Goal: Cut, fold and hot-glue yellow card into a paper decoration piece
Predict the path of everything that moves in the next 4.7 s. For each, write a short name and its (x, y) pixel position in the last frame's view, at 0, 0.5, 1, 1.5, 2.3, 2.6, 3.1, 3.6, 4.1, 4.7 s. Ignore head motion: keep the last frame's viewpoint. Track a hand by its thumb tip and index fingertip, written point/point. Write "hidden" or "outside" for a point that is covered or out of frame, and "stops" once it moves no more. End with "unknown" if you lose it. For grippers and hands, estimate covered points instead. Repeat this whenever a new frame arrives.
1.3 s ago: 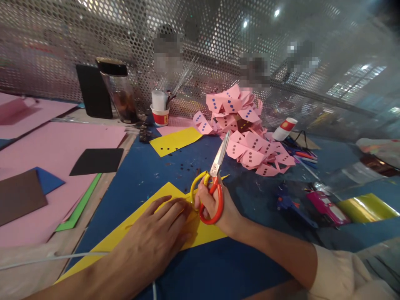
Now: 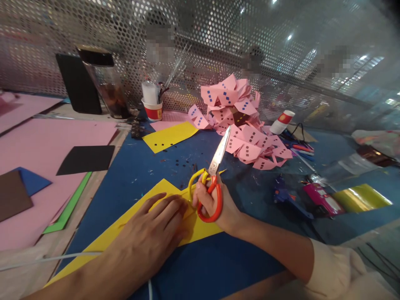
scissors with red and yellow handles: (211, 174) (210, 177) (218, 180) (224, 179) (211, 177) (216, 178) (220, 182) (229, 185) (224, 179) (221, 182)
right hand: (196, 182)/(198, 193) (195, 184)/(198, 192) (202, 188)/(205, 193) (205, 186)/(208, 200) (195, 185)/(198, 194) (199, 187)/(201, 196) (203, 189)/(204, 200) (212, 190)/(213, 210) (208, 186)/(208, 199) (205, 189)/(204, 205)

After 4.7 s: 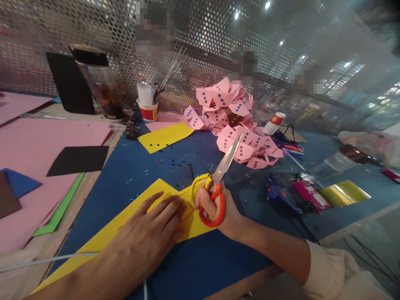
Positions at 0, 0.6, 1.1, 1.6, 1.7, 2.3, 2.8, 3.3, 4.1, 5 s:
scissors with red and yellow handles: (216, 181) (222, 185) (217, 172) stops
left hand: (180, 222)/(187, 213) (182, 222)/(187, 213) (178, 222)/(188, 214) (175, 217)/(185, 213) (175, 216)/(185, 213) (174, 217)/(182, 214) (169, 213)/(176, 212) (174, 208)/(176, 209) (174, 205)/(175, 208) (172, 205)/(174, 207)
right hand: (200, 188)/(200, 203) (204, 193)/(205, 211) (211, 182)/(218, 179) (221, 177)/(224, 171) (221, 178)/(221, 174) (190, 200)/(188, 200) (191, 196)/(188, 197) (191, 195)/(187, 196) (186, 197)/(181, 198) (187, 190)/(183, 191)

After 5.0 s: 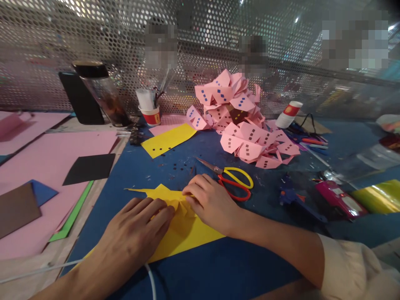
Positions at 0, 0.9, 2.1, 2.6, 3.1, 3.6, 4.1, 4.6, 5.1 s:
scissors with red and yellow handles: (222, 172) (215, 166) (213, 167) (216, 168) stops
folded yellow card piece with pointed tips: (179, 203) (176, 202) (180, 211) (182, 213) (181, 214) (180, 216) (179, 218) stops
left hand: (170, 213)/(174, 214) (164, 211)/(165, 214) (159, 218)/(166, 218) (165, 220)/(171, 223) (167, 221)/(172, 225) (165, 215)/(168, 219) (165, 214)/(166, 219) (165, 214)/(166, 219) (164, 212)/(161, 221)
right hand: (187, 196)/(185, 197) (217, 173)/(212, 167) (211, 181)/(207, 182) (188, 205)/(183, 205) (185, 203)/(181, 204) (179, 207)/(179, 207) (177, 210)/(177, 208) stops

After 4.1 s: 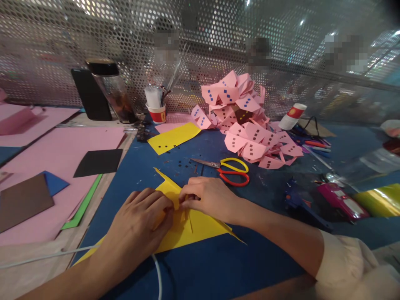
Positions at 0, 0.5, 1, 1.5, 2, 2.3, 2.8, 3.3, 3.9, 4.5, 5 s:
folded yellow card piece with pointed tips: (184, 212) (184, 213) (182, 213) (180, 213) (179, 214) (178, 214) (179, 215) (177, 217) stops
left hand: (171, 208)/(172, 212) (171, 208)/(171, 213) (170, 206)/(167, 214) (167, 207)/(166, 214) (165, 206)/(169, 207) (163, 209)/(169, 213) (165, 216)/(170, 217) (168, 216)/(169, 221) (168, 218)/(170, 221) (164, 221)/(169, 222) (166, 222)/(171, 220)
right hand: (182, 204)/(181, 203) (183, 203)/(180, 203) (182, 204)/(180, 204) (182, 205)/(181, 205) (182, 205)/(183, 204) (181, 205)/(183, 203) (179, 204)/(183, 203) (180, 205)/(184, 202) (180, 206)/(184, 202) (179, 206)/(184, 200) (174, 208)/(183, 200)

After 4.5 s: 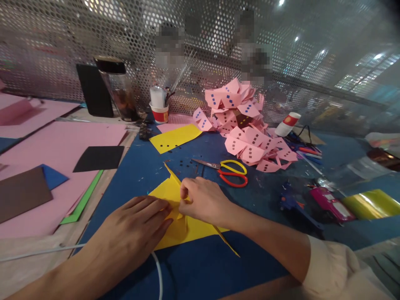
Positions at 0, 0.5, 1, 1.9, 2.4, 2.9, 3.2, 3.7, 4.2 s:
left hand: (167, 217)/(171, 219) (169, 219)/(172, 218) (167, 217)/(171, 217) (163, 206)/(169, 208) (162, 205)/(169, 209) (163, 206)/(169, 209) (162, 203)/(169, 207) (160, 207)/(169, 209) (164, 203)/(170, 203)
right hand: (180, 205)/(185, 199) (175, 206)/(183, 199) (174, 206)/(183, 200) (173, 207)/(182, 199) (175, 210)/(182, 201) (172, 210)/(183, 201) (177, 204)/(183, 201) (179, 202)/(184, 201) (179, 201)/(183, 201)

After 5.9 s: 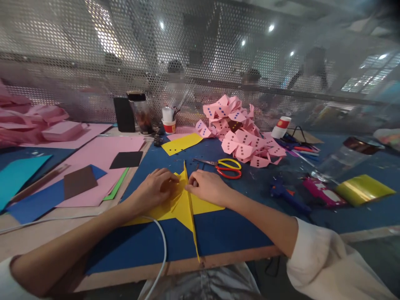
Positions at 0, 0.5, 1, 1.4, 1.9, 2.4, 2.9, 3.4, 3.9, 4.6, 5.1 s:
folded yellow card piece with pointed tips: (184, 196) (182, 196) (175, 195) (175, 195) (175, 196) (174, 197) (173, 196) (173, 197) (168, 198) (165, 193) (178, 192)
left hand: (171, 187)/(177, 184) (178, 181)/(180, 174) (184, 174)/(183, 166) (185, 175)/(182, 167) (183, 178)/(182, 169) (181, 180)/(181, 171) (183, 178)/(180, 169) (177, 175)/(178, 167) (180, 173)/(181, 173) (179, 167)/(176, 158) (180, 165)/(178, 161)
right hand: (187, 186)/(192, 187) (187, 187)/(188, 181) (188, 185)/(187, 181) (188, 184)/(184, 183) (188, 174)/(186, 173) (184, 178)/(186, 173) (187, 174)/(188, 172) (186, 176)/(187, 174) (184, 178)/(184, 174) (181, 175)/(184, 174) (178, 183)/(185, 188)

